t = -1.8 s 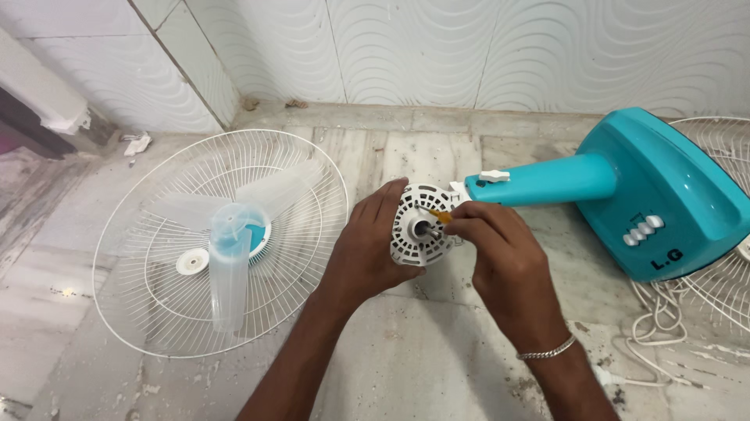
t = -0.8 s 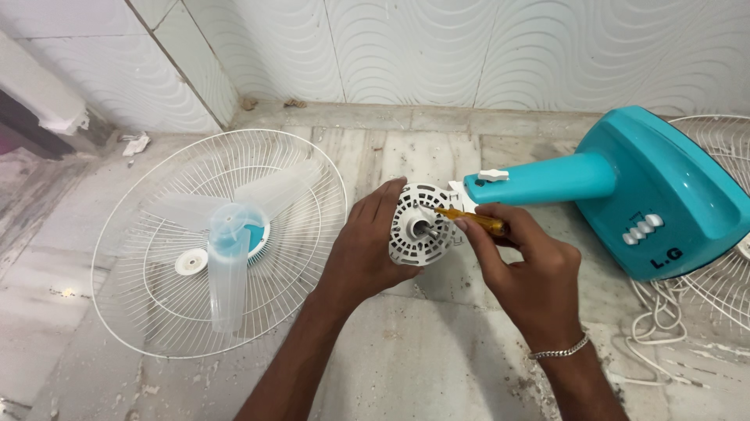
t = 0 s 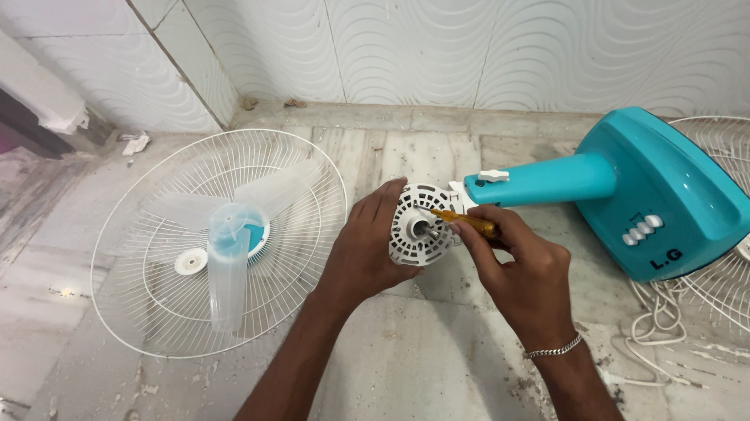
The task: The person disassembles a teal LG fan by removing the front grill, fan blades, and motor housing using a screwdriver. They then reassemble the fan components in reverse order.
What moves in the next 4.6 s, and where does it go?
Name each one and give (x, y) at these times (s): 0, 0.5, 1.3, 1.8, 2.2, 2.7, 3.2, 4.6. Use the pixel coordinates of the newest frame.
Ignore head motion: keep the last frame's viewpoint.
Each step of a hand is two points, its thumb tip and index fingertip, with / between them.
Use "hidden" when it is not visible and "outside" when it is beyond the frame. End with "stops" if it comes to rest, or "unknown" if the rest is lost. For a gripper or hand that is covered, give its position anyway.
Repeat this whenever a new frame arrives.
yellow-handled screwdriver: (461, 219) (453, 221) (463, 214) (460, 218) (457, 220) (457, 221) (443, 217) (453, 221)
right hand: (460, 230)/(476, 208) (453, 238)/(467, 215) (464, 226)/(475, 203) (458, 227)/(474, 208) (456, 233)/(469, 210) (460, 234)/(465, 211) (483, 242)/(453, 218) (453, 230)/(467, 215)

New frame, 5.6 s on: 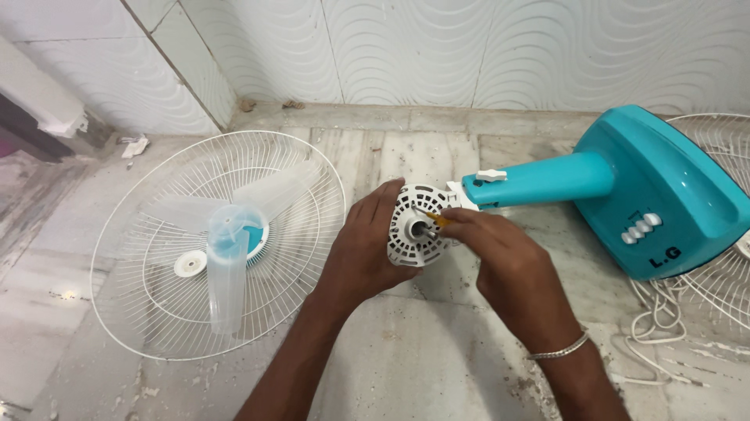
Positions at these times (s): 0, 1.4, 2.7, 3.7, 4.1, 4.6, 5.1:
yellow-handled screwdriver: (441, 220) (456, 218) (497, 254) (468, 329) stops
right hand: (480, 243)/(447, 222) (472, 229)/(470, 207) (488, 254)/(504, 253) (487, 240)/(498, 248) (433, 204)/(438, 198) (414, 206)/(418, 199) (410, 208)/(420, 206)

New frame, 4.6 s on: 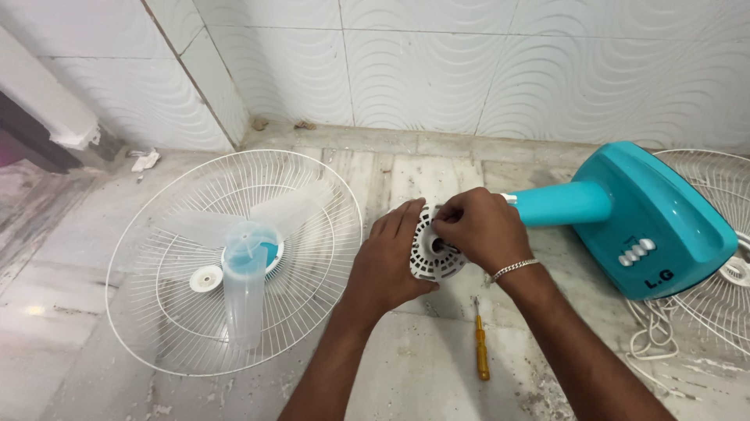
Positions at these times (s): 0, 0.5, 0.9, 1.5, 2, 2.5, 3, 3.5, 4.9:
teal LG fan body with white motor housing: (581, 206) (582, 207) (587, 208) (590, 209) (596, 205) (596, 206) (609, 209) stops
small metal screw: hidden hidden hidden (450, 220) (527, 232) (687, 278) hidden hidden outside
left hand: (438, 291)/(421, 204) (437, 293)/(420, 202) (435, 286)/(421, 203) (442, 281)/(420, 201) (442, 285)/(425, 197) (446, 285)/(415, 191) stops
right hand: (438, 225)/(441, 219) (434, 228)/(442, 225) (436, 226)/(446, 225) (450, 219)/(457, 214) (542, 225)/(534, 227) (703, 286)/(678, 281) outside (741, 394)/(739, 394) outside

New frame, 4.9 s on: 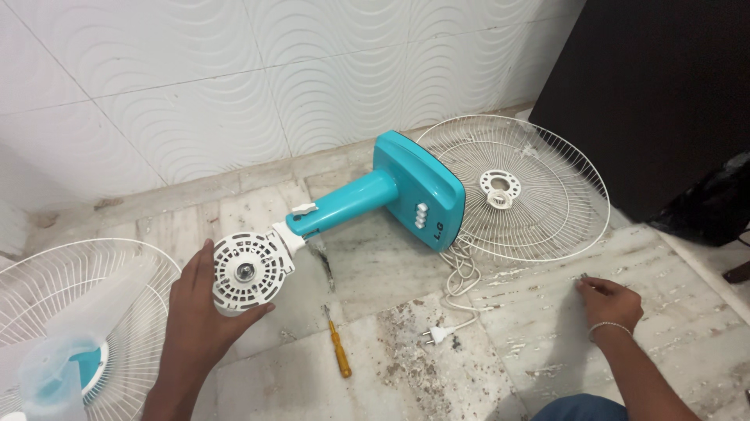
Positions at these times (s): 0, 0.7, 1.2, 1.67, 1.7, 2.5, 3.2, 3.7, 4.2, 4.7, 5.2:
yellow-handled screwdriver: (337, 344) (337, 344) (337, 344) (337, 344) (337, 344) (330, 344) (324, 256) (306, 270) (281, 290) (272, 299) (271, 303)
teal LG fan body with white motor housing: (373, 194) (373, 193) (371, 195) (364, 197) (364, 197) (358, 200) (353, 201) (351, 201) (346, 204) stops
left hand: (270, 310)/(207, 240) (270, 309)/(207, 240) (268, 309)/(205, 241) (269, 310)/(197, 245) (267, 309)/(197, 245) (263, 310)/(196, 250) (269, 322)/(202, 249) (262, 316)/(200, 250) (260, 326)/(202, 250) (262, 325)/(207, 254) (266, 326)/(209, 251)
right hand: (580, 286)/(587, 284) (600, 275)/(605, 276) (554, 235)/(559, 233) (430, 265)/(431, 261) (424, 269)/(425, 266) (332, 366)/(330, 326) (325, 269)/(325, 246) (311, 259)/(315, 255) (270, 299)/(271, 281) (266, 313)/(268, 289) (264, 317)/(267, 292)

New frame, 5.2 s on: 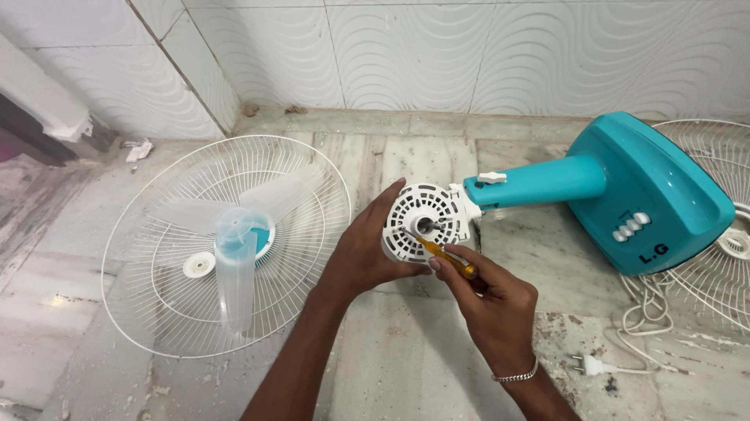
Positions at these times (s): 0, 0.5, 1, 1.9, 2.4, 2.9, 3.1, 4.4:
yellow-handled screwdriver: (442, 254) (436, 251) (413, 235) (419, 232) (423, 240) (435, 238) (425, 237) (457, 257)
right hand: (441, 266)/(449, 242) (433, 261)/(446, 246) (442, 251)/(421, 234) (423, 244)/(414, 242) (421, 247)/(426, 221) (422, 238)/(447, 237) (419, 239)/(441, 244) (447, 257)/(459, 249)

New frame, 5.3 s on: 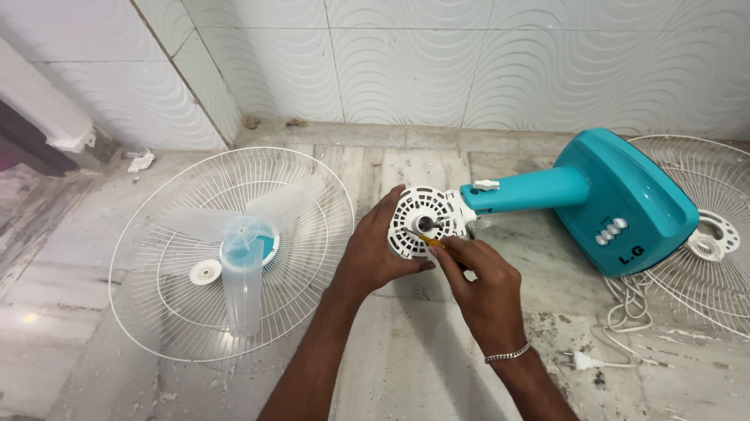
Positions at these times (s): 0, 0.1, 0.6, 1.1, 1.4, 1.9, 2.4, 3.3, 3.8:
yellow-handled screwdriver: (434, 243) (434, 242) (428, 239) (424, 237) (431, 241) (443, 248) (456, 255) (435, 246) hidden
right hand: (437, 254)/(443, 240) (437, 253)/(442, 237) (434, 252)/(440, 239) (427, 248)/(432, 240) (429, 252)/(420, 241) (428, 248)/(414, 235) (444, 256)/(452, 245) (421, 247)/(432, 239) (432, 250)/(422, 237)

